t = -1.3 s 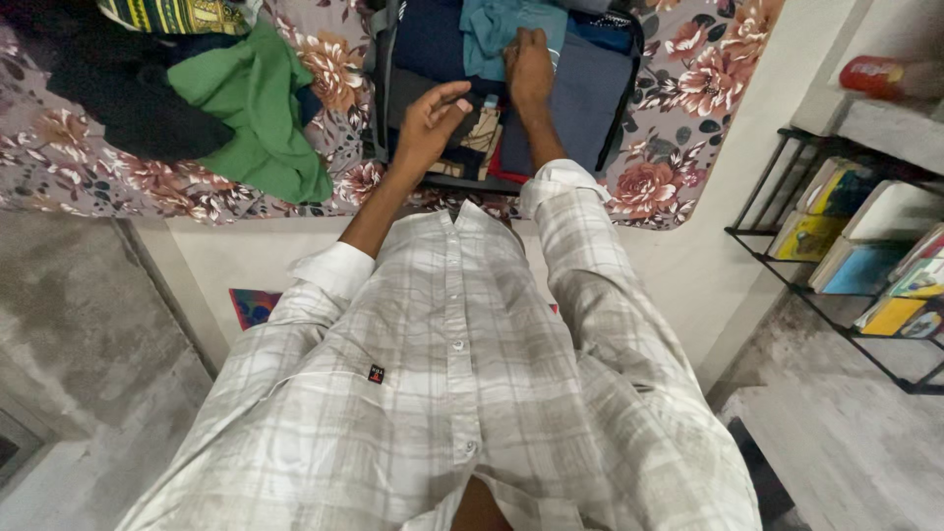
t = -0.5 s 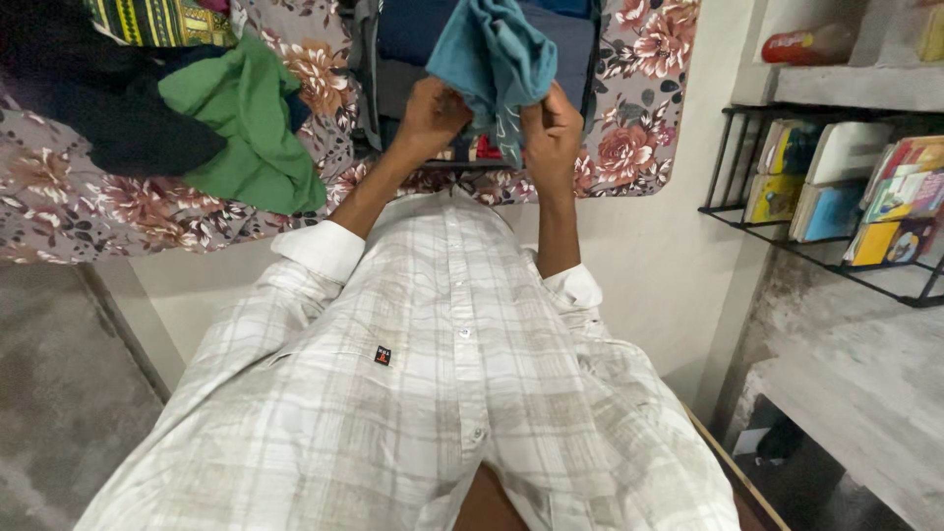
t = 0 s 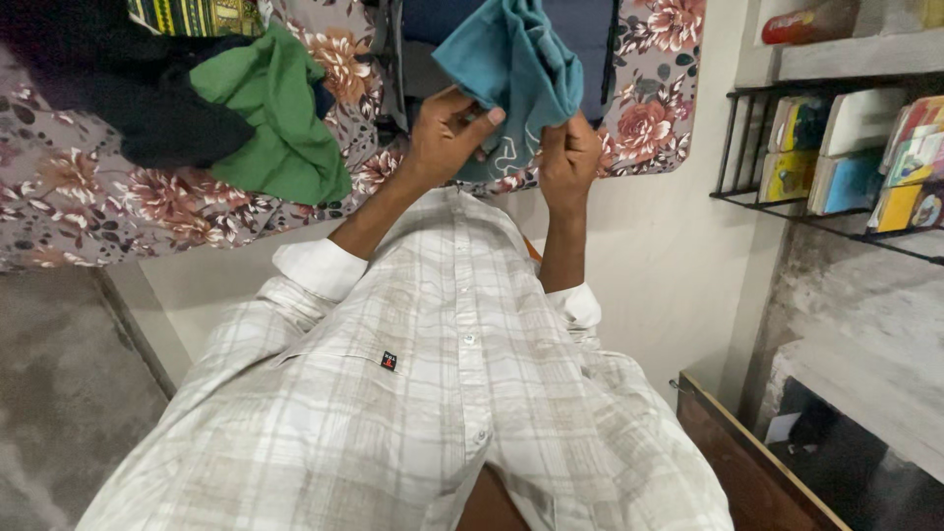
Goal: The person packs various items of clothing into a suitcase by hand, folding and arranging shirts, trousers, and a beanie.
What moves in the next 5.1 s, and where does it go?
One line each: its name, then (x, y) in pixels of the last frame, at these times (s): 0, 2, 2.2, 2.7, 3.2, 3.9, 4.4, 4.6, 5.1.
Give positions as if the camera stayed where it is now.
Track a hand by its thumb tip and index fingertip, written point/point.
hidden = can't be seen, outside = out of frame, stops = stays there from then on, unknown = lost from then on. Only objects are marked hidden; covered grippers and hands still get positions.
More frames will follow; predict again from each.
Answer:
teal T-shirt: (513, 74) (314, 89) (310, 68) (290, 105) (310, 83) (284, 67) (316, 86) stops
left hand: (499, 115)/(501, 105) (159, 70)/(112, 68) (171, 80)/(153, 110) (187, 62)/(194, 68) (202, 103)/(187, 60) (196, 87)/(187, 57) (253, 87)/(241, 79) (239, 61)/(217, 52) (264, 59)/(230, 59)
right hand: (555, 119)/(538, 112) (429, 5)/(429, 3) (420, 14)/(420, 6) (370, 67)/(366, 27) (328, 47)/(325, 29) (320, 63)/(312, 33) (335, 111)/(331, 77) (342, 119)/(336, 87) (346, 109)/(341, 86)

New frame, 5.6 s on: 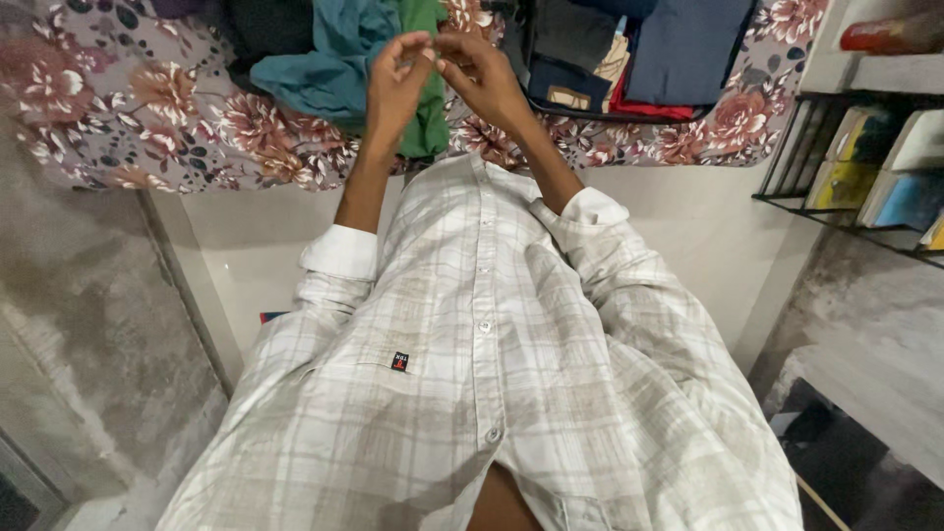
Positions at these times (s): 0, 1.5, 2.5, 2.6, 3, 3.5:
slate blue-grey garment: (687, 49) (695, 61) (699, 50) (708, 53) (680, 125) (691, 175)
left hand: (430, 49)/(428, 30) (616, 98)/(616, 86) (576, 91)/(567, 79) (567, 91)/(558, 76) (610, 87)/(583, 49) (657, 122)/(650, 91)
right hand: (440, 66)/(436, 39) (670, 75)/(672, 68) (684, 91)/(686, 92) (696, 89)/(699, 90) (722, 149)/(725, 145) (741, 171)/(749, 166)

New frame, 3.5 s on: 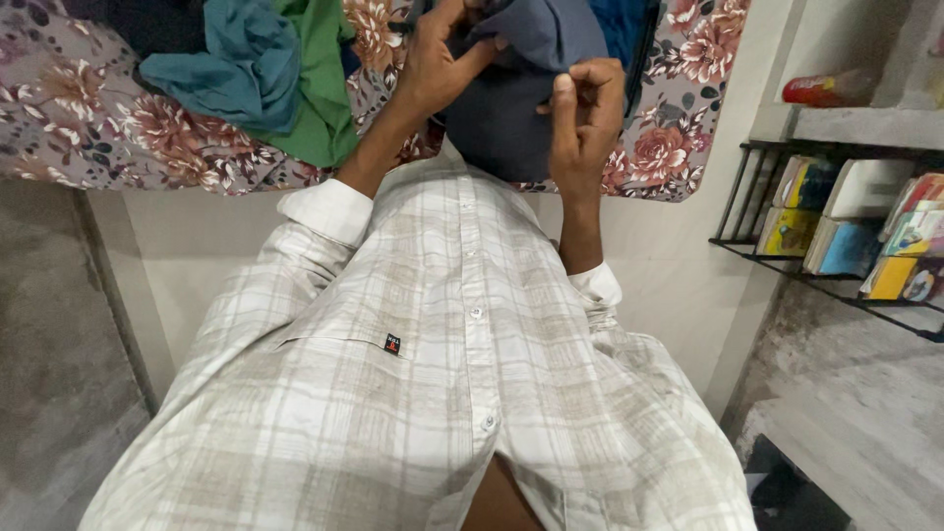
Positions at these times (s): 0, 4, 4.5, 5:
slate blue-grey garment: (519, 81) (188, 56) (276, 56) (319, 56)
right hand: (564, 78)/(571, 72) outside unknown

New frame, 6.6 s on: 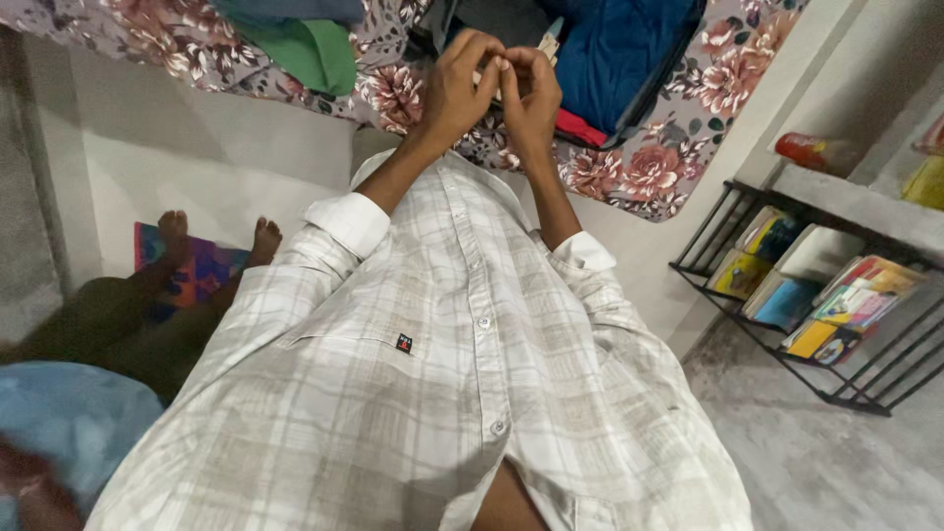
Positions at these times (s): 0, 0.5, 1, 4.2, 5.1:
navy shirt with yellow and striped panels: outside outside outside (596, 76) (578, 66)
left hand: (497, 60)/(496, 51) (545, 46)/(545, 32) (553, 57)/(553, 45) (543, 6)/(541, 5) unknown
right hand: (504, 62)/(506, 55) (552, 43)/(554, 38) (577, 14)/outside (659, 43)/(674, 30) (677, 40)/(697, 18)

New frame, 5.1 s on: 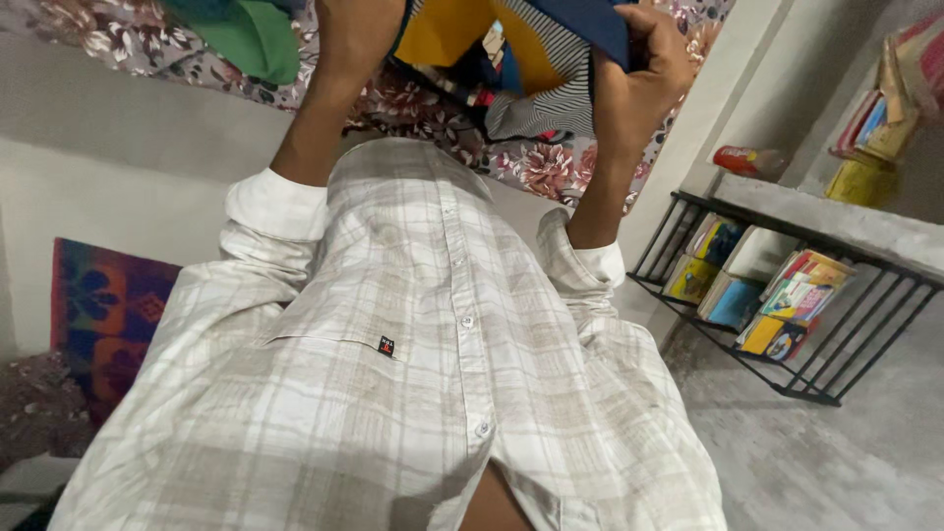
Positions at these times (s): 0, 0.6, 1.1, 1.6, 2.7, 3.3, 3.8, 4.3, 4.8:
navy shirt with yellow and striped panels: (509, 52) outside hidden hidden hidden outside stops
dark grey knit garment: hidden hidden (480, 40) (480, 40) (480, 40) outside (455, 36) (499, 152) (453, 115)
right hand: (608, 34)/(625, 11) outside unknown

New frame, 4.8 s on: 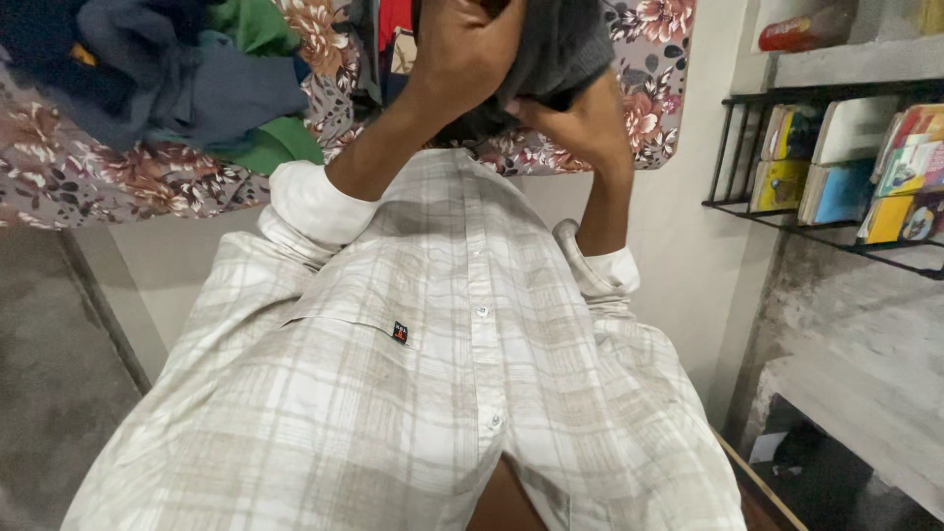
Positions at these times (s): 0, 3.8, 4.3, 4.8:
dark grey knit garment: (549, 52) outside hidden hidden
left hand: outside/(527, 15) outside (405, 4)/(408, 0) (437, 34)/(438, 26)
right hand: (514, 107)/(532, 63) (384, 55)/(377, 38) (477, 50)/(487, 34) (512, 58)/(525, 54)

